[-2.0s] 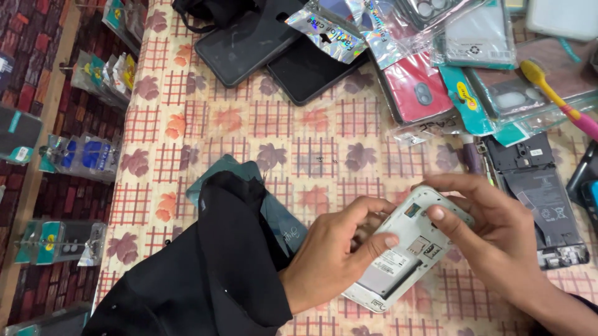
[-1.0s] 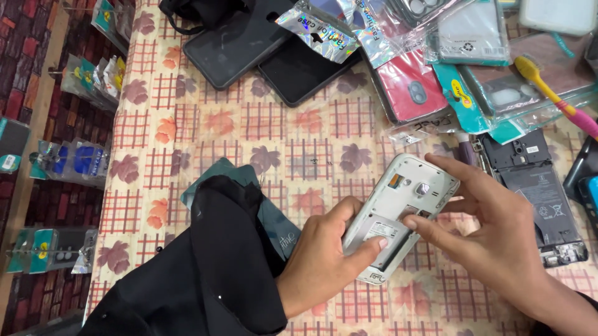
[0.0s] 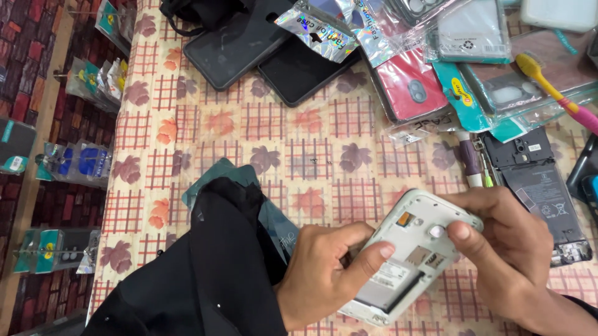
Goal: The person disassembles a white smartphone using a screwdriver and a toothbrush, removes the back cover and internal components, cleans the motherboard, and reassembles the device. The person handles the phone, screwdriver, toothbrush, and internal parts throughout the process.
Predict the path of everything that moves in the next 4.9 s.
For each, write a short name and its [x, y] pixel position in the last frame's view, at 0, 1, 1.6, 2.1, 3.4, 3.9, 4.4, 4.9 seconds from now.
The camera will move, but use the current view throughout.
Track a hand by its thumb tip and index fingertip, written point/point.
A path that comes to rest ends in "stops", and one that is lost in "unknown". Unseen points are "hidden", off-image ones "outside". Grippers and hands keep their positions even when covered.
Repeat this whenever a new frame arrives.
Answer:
white smartphone: [407, 257] [394, 272] [402, 275] [399, 279] [380, 282] [388, 296] [402, 243] [408, 235]
left hand: [389, 250]/[378, 256] [368, 243]/[390, 239] [376, 256]/[384, 253] [371, 258]/[378, 253] [358, 220]/[376, 242] [390, 309]/[414, 247] [385, 263]/[393, 231] [389, 256]/[393, 228]
right hand: [458, 227]/[452, 207] [425, 262]/[440, 221] [419, 278]/[442, 233] [423, 285]/[436, 238] [446, 282]/[432, 230] [429, 310]/[435, 280] [433, 240]/[437, 206] [438, 227]/[435, 208]

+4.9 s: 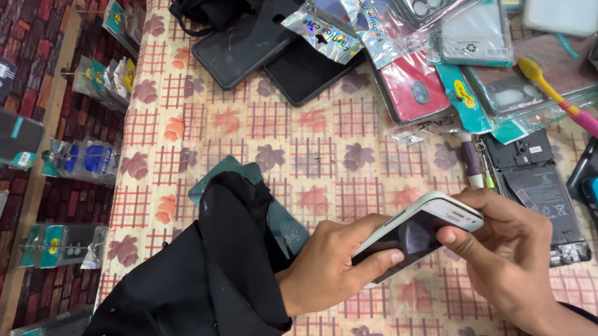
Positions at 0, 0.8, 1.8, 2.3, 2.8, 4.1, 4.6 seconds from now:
white smartphone: [413, 236] [423, 254] [410, 237] [412, 248] [361, 206] [369, 228] [401, 260]
left hand: [396, 255]/[399, 229] [402, 285]/[404, 241] [391, 267]/[393, 229] [389, 280]/[396, 242] [371, 239]/[376, 213] [368, 233]/[384, 227] [393, 263]/[386, 248]
right hand: [441, 230]/[439, 211] [469, 240]/[452, 228] [441, 232]/[431, 205] [450, 237]/[433, 212] [393, 251]/[396, 233] [430, 300]/[431, 283] [434, 219]/[430, 189]

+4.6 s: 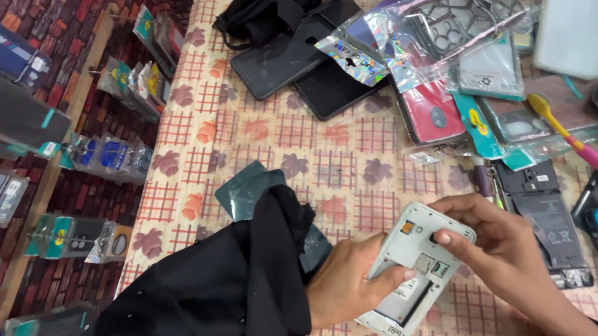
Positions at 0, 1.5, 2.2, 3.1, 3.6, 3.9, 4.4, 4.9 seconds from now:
white smartphone: [415, 270] [407, 253] [414, 256] stops
purple and white screwdriver: [485, 186] [485, 186] [485, 186] [482, 178] [490, 183] [508, 179] [565, 196] [559, 208]
left hand: [408, 272]/[400, 258] [392, 257]/[375, 198] [338, 173]/[335, 170] [382, 203]/[383, 193] [392, 204]/[400, 195] [406, 208]/[399, 203] [424, 214]/[415, 206] [430, 231]/[423, 219]
right hand: [447, 234]/[444, 206] [412, 187]/[400, 169] [481, 223]/[504, 206] [464, 201]/[477, 173] [466, 203]/[479, 162] [483, 198]/[495, 133] [517, 207]/[534, 186] [517, 223]/[518, 203]

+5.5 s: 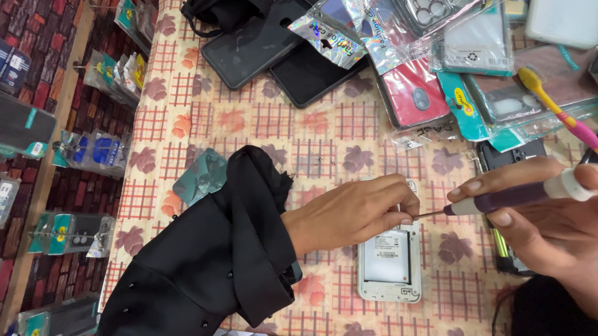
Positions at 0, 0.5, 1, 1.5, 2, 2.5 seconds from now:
purple and white screwdriver: [503, 200] [499, 207] [503, 210] [498, 208] [470, 174] [489, 181]
left hand: [409, 222]/[407, 212] [407, 225]/[410, 210] [408, 221]/[406, 214] [407, 223]/[409, 201] [368, 150]/[368, 144] [385, 181]/[382, 167]
right hand: [497, 209]/[523, 166] [493, 214]/[542, 172] [495, 216]/[496, 200] [463, 220]/[483, 185] [454, 190]/[518, 149] [455, 199]/[472, 165]

